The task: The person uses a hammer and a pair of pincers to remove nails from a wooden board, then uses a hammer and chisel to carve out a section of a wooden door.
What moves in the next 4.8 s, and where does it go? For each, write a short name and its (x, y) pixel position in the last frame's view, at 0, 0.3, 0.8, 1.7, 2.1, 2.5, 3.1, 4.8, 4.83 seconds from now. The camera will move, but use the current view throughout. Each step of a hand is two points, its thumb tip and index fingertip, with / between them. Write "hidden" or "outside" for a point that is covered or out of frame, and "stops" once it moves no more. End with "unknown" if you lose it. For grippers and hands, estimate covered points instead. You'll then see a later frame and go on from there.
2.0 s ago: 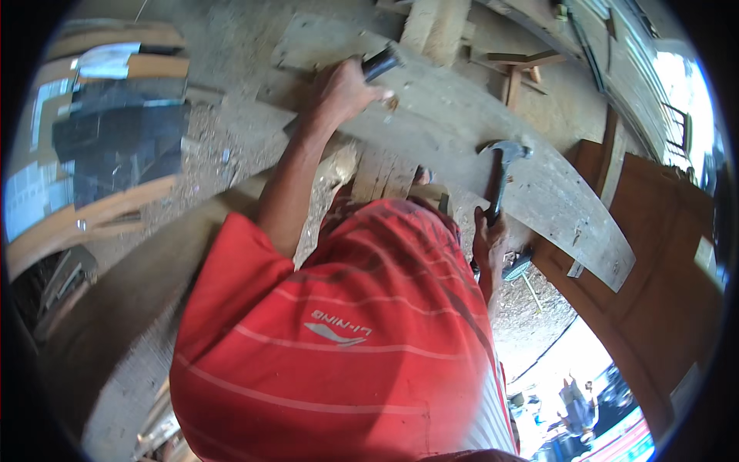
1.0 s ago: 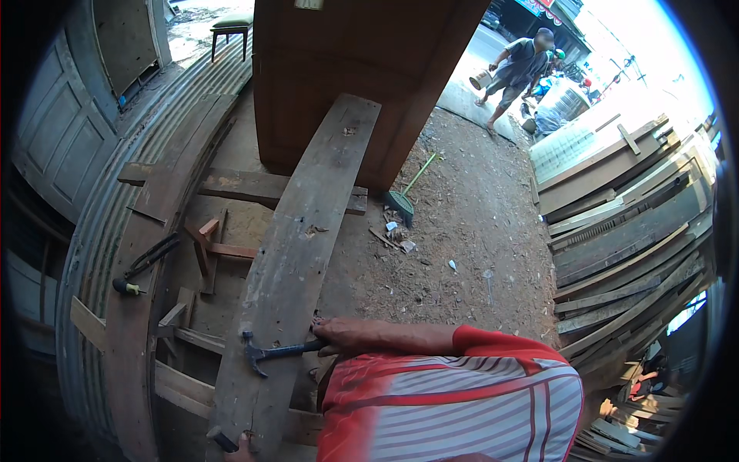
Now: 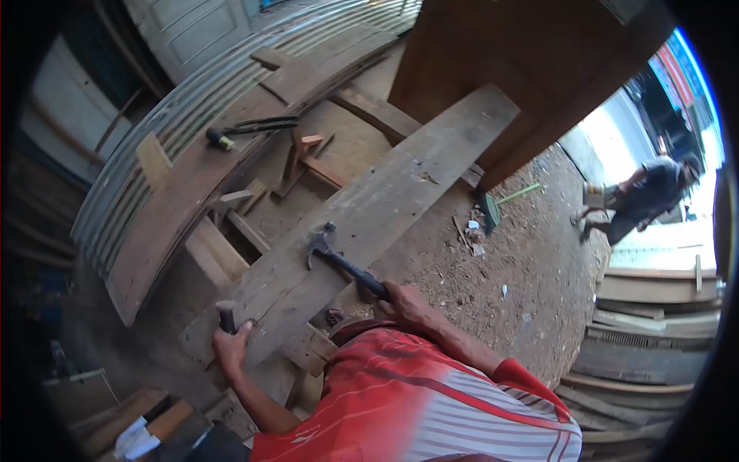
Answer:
claw hammer: (346, 267) (339, 264) (276, 237) (185, 191) (200, 186) stops
chisel with dark handle: (227, 323) (257, 334) (359, 362) (347, 365) (224, 287) (178, 221) (173, 215) stops
black pincers: (261, 125) (261, 125) (261, 125) (261, 125) (261, 125) (261, 125) (258, 130) (233, 320) (229, 321)
left hand: (248, 327)/(234, 330) (268, 324)/(253, 327) (365, 333)/(348, 342) (357, 362)/(340, 369) (248, 281)/(223, 272) (192, 223)/(186, 210) (184, 252)/(169, 233) (241, 317)/(235, 311) (236, 319)/(229, 314)
right hand: (380, 303)/(382, 292) (370, 290)/(381, 285) (244, 202)/(240, 185) (215, 200)/(202, 182) (283, 139)/(277, 122) (313, 138)/(312, 122) (285, 135)/(268, 121) (229, 317)/(227, 306) (225, 315)/(224, 305)

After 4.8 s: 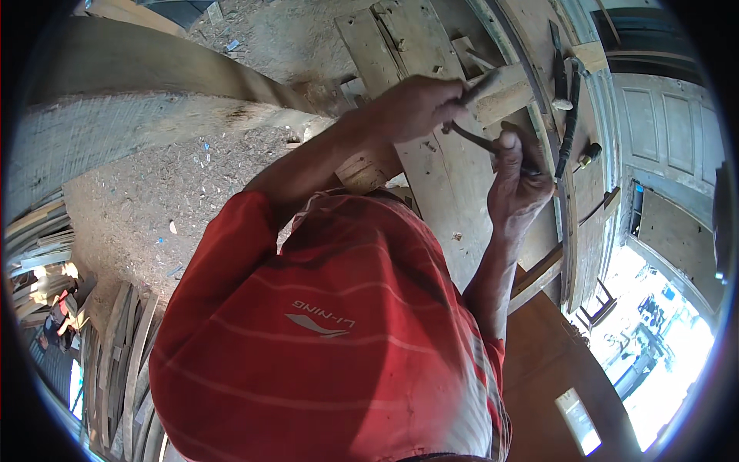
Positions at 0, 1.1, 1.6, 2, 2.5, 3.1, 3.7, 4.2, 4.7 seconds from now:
black pincers: (476, 118) (433, 84) (401, 77) (415, 73) (459, 70) (549, 175) (602, 254) (589, 237) (596, 226)
left hand: (464, 116)/(467, 106) (454, 99)/(474, 91) (432, 83)/(442, 63) (407, 37)/(394, 9) (393, 35)/(392, 14) (387, 33)/(388, 13) (438, 208)/(455, 179) (431, 168)/(433, 129) (433, 169)/(438, 130)
right hand: (499, 134)/(502, 130) (462, 69)/(487, 48) (487, 70)/(477, 80) (477, 53)/(472, 72) (500, 18)/(491, 36) (595, 198)/(572, 173) (604, 282)/(598, 277) (594, 250)/(589, 251) (593, 237)/(596, 249)

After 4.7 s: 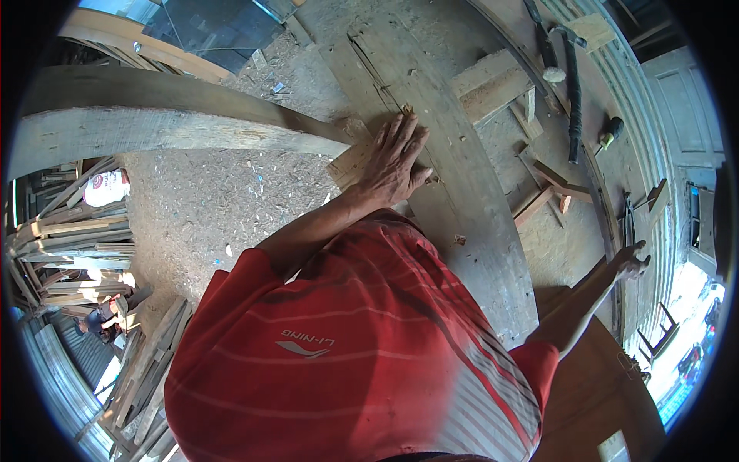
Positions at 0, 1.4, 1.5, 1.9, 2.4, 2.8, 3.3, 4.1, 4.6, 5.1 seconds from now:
black and green screwdriver: (610, 134) (610, 134) (610, 134) (610, 134) (610, 134) (610, 134) (610, 134) (610, 134) (621, 149) (427, 106)
long grey cracked wooden board: (468, 214) (467, 219) (471, 224) (471, 231) (472, 230) (470, 224) (463, 214) (453, 192) (448, 196) (454, 190)
left hand: (427, 172)/(423, 130) (359, 45)/(353, 48) (363, 52)/(356, 54) (357, 61)/(351, 63) (359, 64)/(351, 70) (355, 62)/(352, 67) (361, 70)/(358, 77) (367, 86)/(368, 84) (366, 88)/(365, 84) (422, 91)/(428, 93)
right hand: (641, 238)/(646, 253) (486, 251)/(499, 247) (488, 262)/(501, 258) (495, 259)/(503, 258) (427, 233)/(443, 211) (384, 188)/(390, 171) (501, 154)/(509, 142) (547, 63)/(569, 63) (613, 147)/(615, 159) (452, 140)/(466, 109)

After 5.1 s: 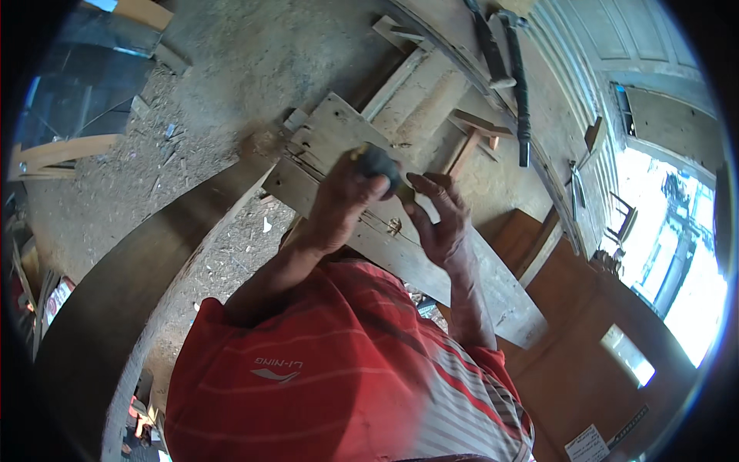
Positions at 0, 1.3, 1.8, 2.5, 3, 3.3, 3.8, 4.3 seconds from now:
claw hammer: (520, 87) (557, 88) (440, 44) (340, 73) (342, 68) (346, 97) (312, 97) (277, 100)
black and green screwdriver: (383, 176) (288, 83) (289, 83) (310, 84) (320, 84) (317, 85) (309, 82) (301, 79)
left hand: (382, 174)/(379, 156) (309, 82)/(285, 77) (324, 84)/(296, 78) (338, 91)/(308, 75) (345, 93)/(315, 72) (345, 91)/(318, 72) (341, 87)/(314, 70) (334, 82)/(307, 70)
right hand: (415, 203)/(427, 168) (513, 121)/(510, 115) (435, 86)/(433, 86) (383, 109)/(380, 67) (391, 110)/(392, 61) (401, 121)/(400, 75) (371, 114)/(369, 68) (353, 94)/(349, 49)

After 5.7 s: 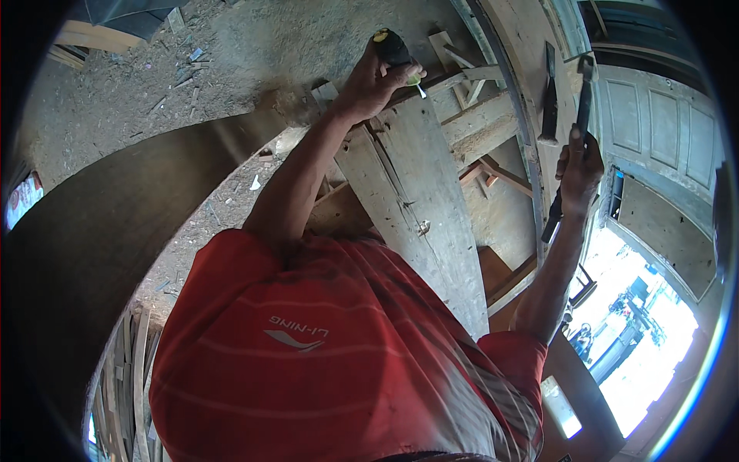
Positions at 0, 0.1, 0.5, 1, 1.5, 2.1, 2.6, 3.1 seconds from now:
claw hammer: (582, 125) (587, 137) (572, 150) (562, 163) stops
black pincers: hidden hidden hidden hidden (560, 230) (451, 300) (486, 268) (476, 94)
black and green screwdriver: (396, 55) (396, 54) (395, 54) (347, 37) (306, 138) (447, 280) (451, 232) (434, 54)
left hand: (413, 70)/(402, 52) (411, 66)/(403, 49) (402, 64)/(399, 42) (344, 38)/(328, 18) (322, 137)/(305, 117) (441, 271)/(462, 262) (444, 243)/(452, 219) (456, 80)/(443, 67)
right hand: (573, 128)/(569, 131) (578, 136)/(574, 143) (560, 154)/(564, 153) (563, 208)/(576, 205) (556, 235)/(565, 235) (460, 285)/(451, 269) (490, 292)/(487, 250) (511, 120)/(501, 113)

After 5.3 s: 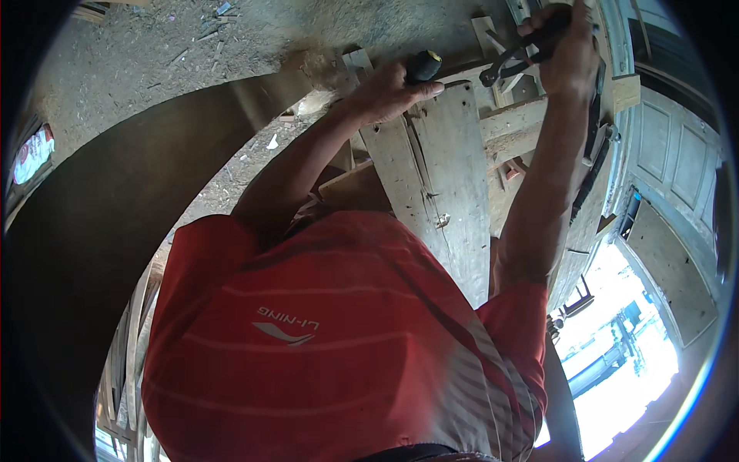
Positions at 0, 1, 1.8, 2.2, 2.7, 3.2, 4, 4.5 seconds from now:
black pincers: (525, 52) (518, 95) (513, 99) (516, 102) (517, 105) (517, 96) (513, 78) (488, 47)
black and green screwdriver: (421, 67) (441, 60) (480, 54) (480, 49) (481, 55) (440, 65) stops
left hand: (442, 90)/(430, 72) (457, 86)/(444, 61) (488, 96)/(488, 58) (494, 93)/(492, 56) (491, 94)/(483, 62) (452, 89)/(435, 64) stops
right hand: outside/(547, 15) (569, 107)/(572, 56) (561, 125)/(523, 74) (581, 126)/(531, 68) (593, 138)/(525, 95) (611, 113)/(539, 80) (585, 43)/(520, 42) outside

